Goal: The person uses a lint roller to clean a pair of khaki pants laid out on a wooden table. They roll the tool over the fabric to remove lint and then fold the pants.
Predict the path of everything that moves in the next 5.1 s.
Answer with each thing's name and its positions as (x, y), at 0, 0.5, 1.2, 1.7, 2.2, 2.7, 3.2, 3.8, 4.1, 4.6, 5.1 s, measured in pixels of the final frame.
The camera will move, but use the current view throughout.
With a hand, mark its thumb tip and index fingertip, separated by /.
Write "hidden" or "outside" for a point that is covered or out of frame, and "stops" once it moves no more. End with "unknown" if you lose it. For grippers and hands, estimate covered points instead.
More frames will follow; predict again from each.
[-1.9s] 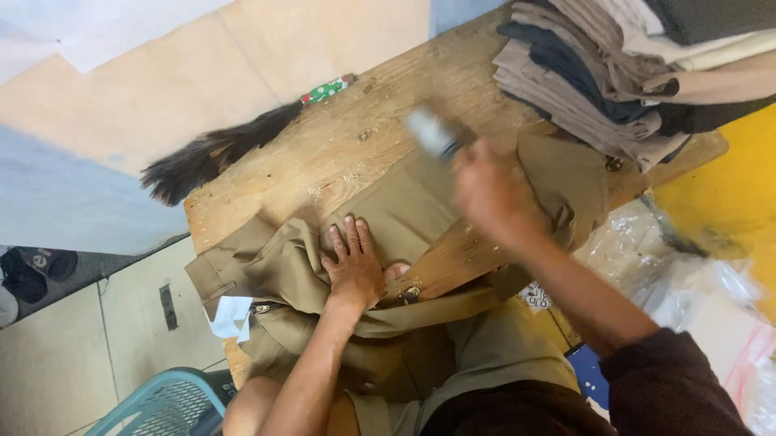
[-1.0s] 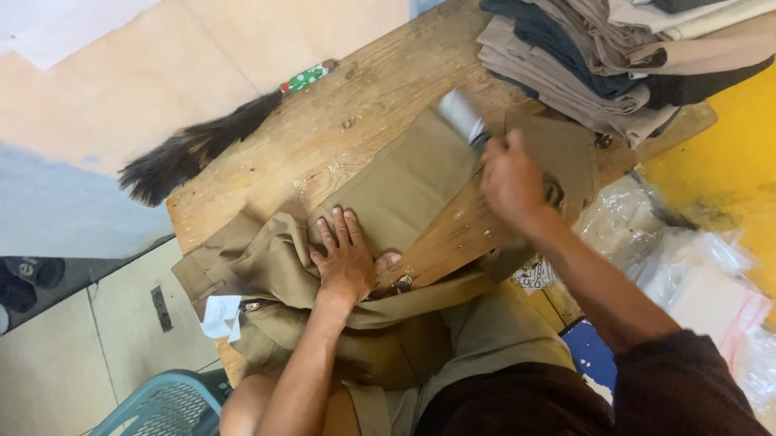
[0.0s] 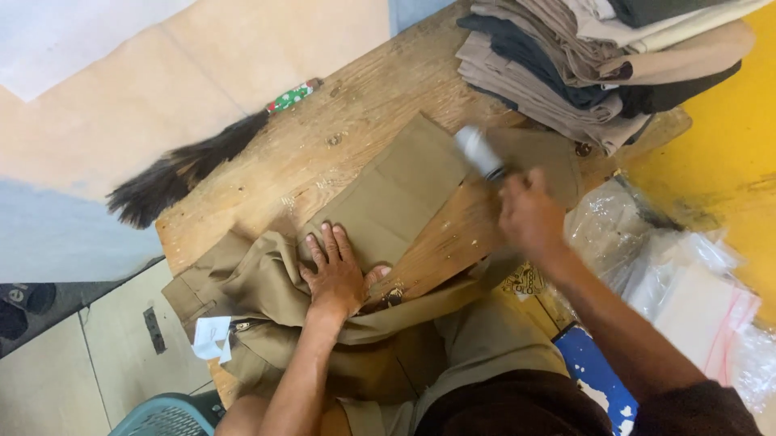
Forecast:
gray lint roller: (485, 157) (472, 152) (409, 162) (343, 228) (387, 203) (422, 183) (487, 144) (344, 131) (314, 127) (310, 115) (314, 77)
right hand: (494, 199)/(502, 199) (487, 190)/(497, 192) (448, 195)/(442, 187) (381, 248)/(373, 239) (422, 225)/(425, 223) (452, 221)/(458, 211) (503, 169)/(517, 176) (366, 120)/(370, 106) (312, 100)/(304, 104) (302, 82)/(292, 53) (311, 36)/(293, 7)

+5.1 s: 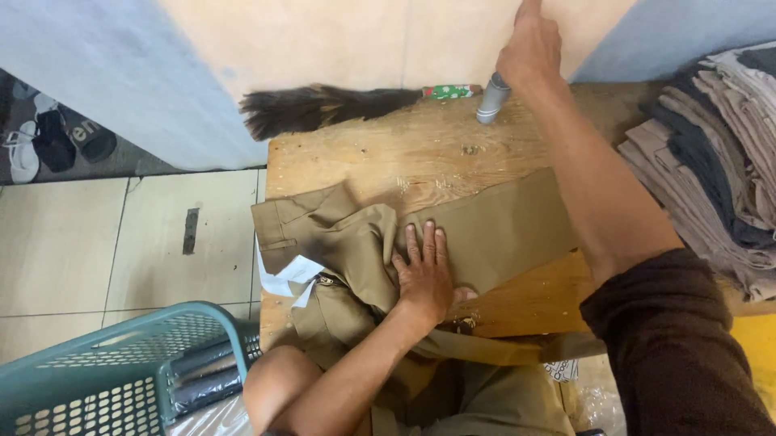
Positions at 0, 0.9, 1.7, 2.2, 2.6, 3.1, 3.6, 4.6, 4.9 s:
khaki pants: (415, 269) (441, 261) (439, 250) (438, 250) (445, 228) (448, 236) (453, 239) (497, 323) (474, 222)
left hand: (478, 296)/(440, 234) (443, 235)/(414, 197) (317, 249)/(252, 205) (304, 243)/(254, 200) (317, 205)/(267, 172) (287, 242)/(282, 232) (345, 318)/(306, 292) (243, 371)/(266, 340) (239, 246)/(264, 238)
right hand: (520, 58)/(522, 25) (543, 192)/(543, 191) (519, 397)/(519, 359) (530, 276)/(534, 260) (553, 203)/(570, 178) (584, 381)/(584, 378) (610, 351)/(562, 342) (750, 342)/(727, 305) (728, 163)/(685, 158)

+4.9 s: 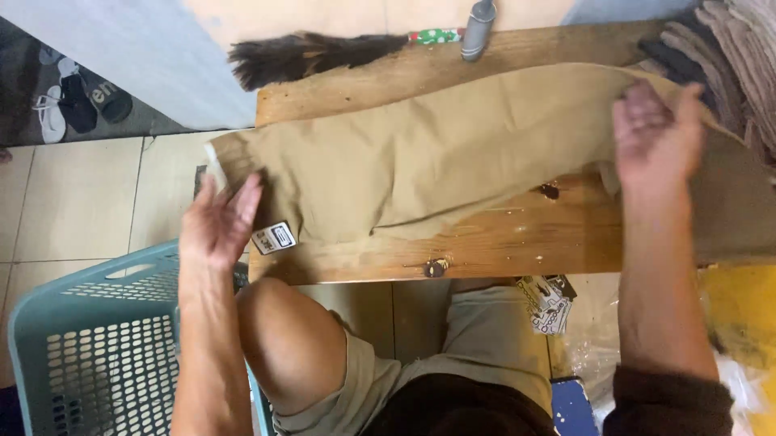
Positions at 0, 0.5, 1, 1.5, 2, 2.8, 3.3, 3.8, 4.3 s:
khaki pants: (436, 157) (423, 153) (425, 155) (425, 156) (426, 158) (426, 161) (428, 159) (421, 37) (435, 171)
left hand: (212, 178)/(242, 175) (260, 157)/(256, 157) (273, 172)/(261, 172) (271, 173)/(260, 173) (281, 188)/(263, 177) (276, 136)/(281, 126) (273, 138)/(284, 126) (185, 100)/(203, 103) (269, 258)/(267, 237)
right hand: (701, 90)/(666, 91) (530, 121)/(551, 103) (490, 100)/(485, 88) (497, 99)/(499, 93) (514, 85)/(514, 86) (508, 90)/(510, 93) (525, 96)/(528, 88) unknown

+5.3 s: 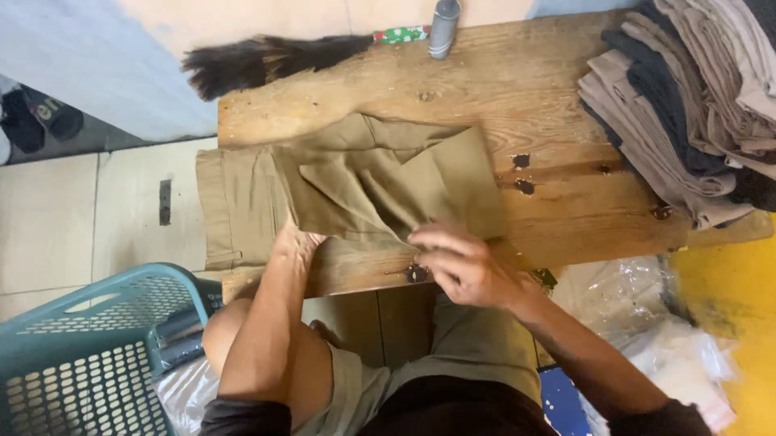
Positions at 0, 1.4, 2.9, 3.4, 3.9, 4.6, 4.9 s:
khaki pants: (370, 191) (359, 183) (468, 181) (454, 179) (447, 174) (356, 187) (350, 185)
left hand: (386, 202)/(389, 196) (270, 219)/(302, 237) (400, 223)/(354, 168) (387, 212)/(347, 156) (516, 229)/(504, 172) (361, 191)/(348, 181) (349, 177)/(334, 161)
right hand: (427, 259)/(419, 258) (321, 198)/(305, 182) outside (743, 121)/(753, 94) unknown

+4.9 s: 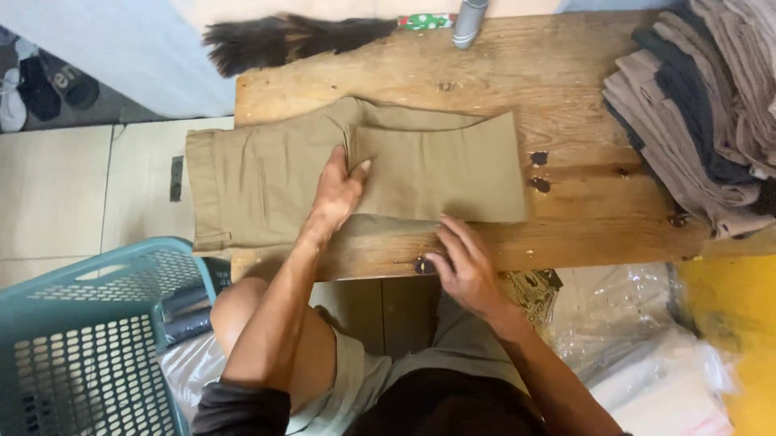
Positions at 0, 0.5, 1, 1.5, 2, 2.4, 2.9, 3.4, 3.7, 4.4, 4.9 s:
khaki pants: (370, 170) (371, 172) (431, 165) (412, 165) (403, 167) (391, 168) (392, 169) (394, 171) (392, 169) (395, 171) (388, 173)
left hand: (369, 160)/(355, 144) (480, 69)/(476, 37) (386, 153)/(376, 138) (328, 183)/(313, 172) (308, 201)/(300, 191) (279, 207)/(274, 198) (287, 209)/(277, 203) (289, 207)/(276, 201) (288, 208)/(280, 203) (286, 209)/(277, 207) (286, 206)/(275, 198)
right hand: (424, 252)/(430, 230) (421, 220)/(428, 197) (530, 215)/(530, 216) (485, 215)/(495, 238) (479, 230)/(491, 223) (472, 233)/(485, 222) (483, 258)/(483, 251) (497, 105)/(495, 107) (494, 110)/(493, 110) (492, 93)/(507, 110) (456, 179)/(475, 144)

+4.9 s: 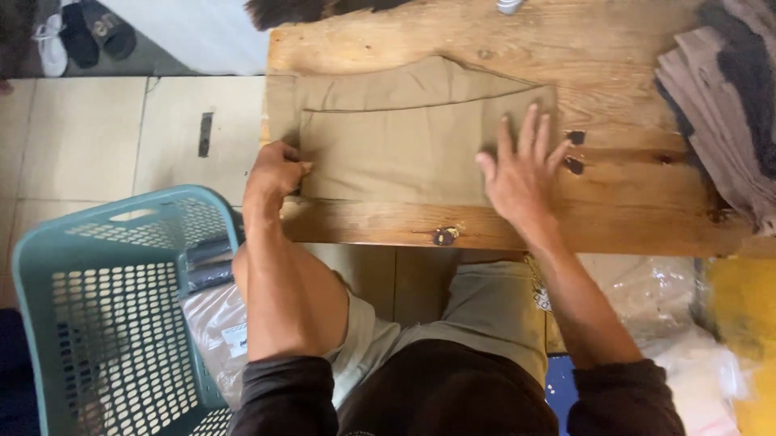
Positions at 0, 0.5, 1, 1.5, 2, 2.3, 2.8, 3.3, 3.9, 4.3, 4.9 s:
khaki pants: (412, 139) (418, 133) (413, 135) (421, 138) (475, 137) (474, 132) (479, 133) (472, 134) (479, 140) (471, 137) (466, 144)
left hand: (308, 165)/(298, 157) (405, 138)/(406, 104) (460, 172)/(460, 125) (372, 128)/(338, 94) (438, 128)/(398, 87) (401, 103)/(378, 73) (342, 173)/(333, 181) (326, 176)/(329, 150) (441, 151)/(410, 104) (380, 120)/(374, 107) (363, 117)/(364, 114)
right hand: (482, 150)/(506, 115) (473, 158)/(502, 122) (475, 133)/(505, 95) (485, 127)/(525, 93) (547, 133)/(592, 97) (541, 130)/(593, 92) (541, 131)/(592, 93) (539, 131)/(590, 93) (547, 128)/(605, 97) (540, 129)/(596, 98) (539, 130)/(595, 99)

